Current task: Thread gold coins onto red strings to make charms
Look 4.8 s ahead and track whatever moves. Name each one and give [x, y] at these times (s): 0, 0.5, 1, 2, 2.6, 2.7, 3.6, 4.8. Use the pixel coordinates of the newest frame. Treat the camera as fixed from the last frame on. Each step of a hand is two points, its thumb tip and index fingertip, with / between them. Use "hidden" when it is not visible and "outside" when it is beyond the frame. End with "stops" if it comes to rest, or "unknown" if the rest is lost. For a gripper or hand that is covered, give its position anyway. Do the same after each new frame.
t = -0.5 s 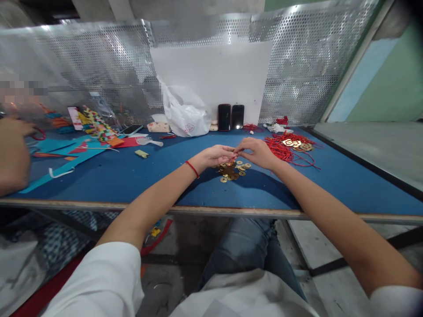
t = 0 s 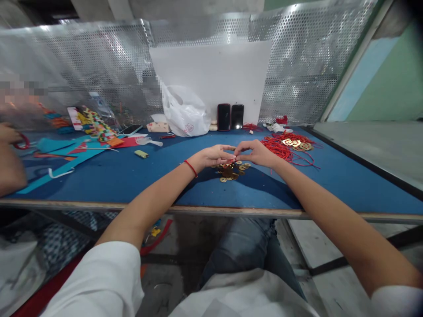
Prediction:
gold coin charm on a red string: [236, 158] [236, 157] [240, 155] [240, 149] stops
left hand: [236, 158]/[239, 150] [233, 154]/[236, 148] [230, 147]/[232, 142] [237, 147]/[237, 133] [237, 147]/[236, 140] [237, 147]/[235, 141] [233, 144]/[228, 135] [229, 141]/[224, 138]
right hand: [236, 159]/[235, 158] [235, 153]/[237, 155] [236, 149]/[239, 150] [236, 146]/[238, 150] [233, 147]/[238, 151] [233, 147]/[238, 151] [236, 147]/[239, 148] [238, 148]/[244, 146]

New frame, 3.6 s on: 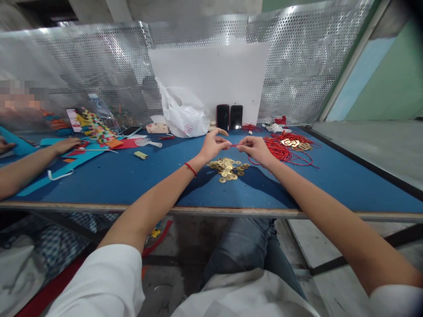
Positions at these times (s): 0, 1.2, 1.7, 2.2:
gold coin charm on a red string: [241, 150] [241, 151] [267, 136] hidden
left hand: [232, 145]/[227, 136] [228, 142]/[223, 139] [229, 144]/[226, 142] [248, 161]/[248, 161]
right hand: [235, 148]/[238, 148] [237, 149]/[243, 147] [265, 134]/[268, 132] unknown

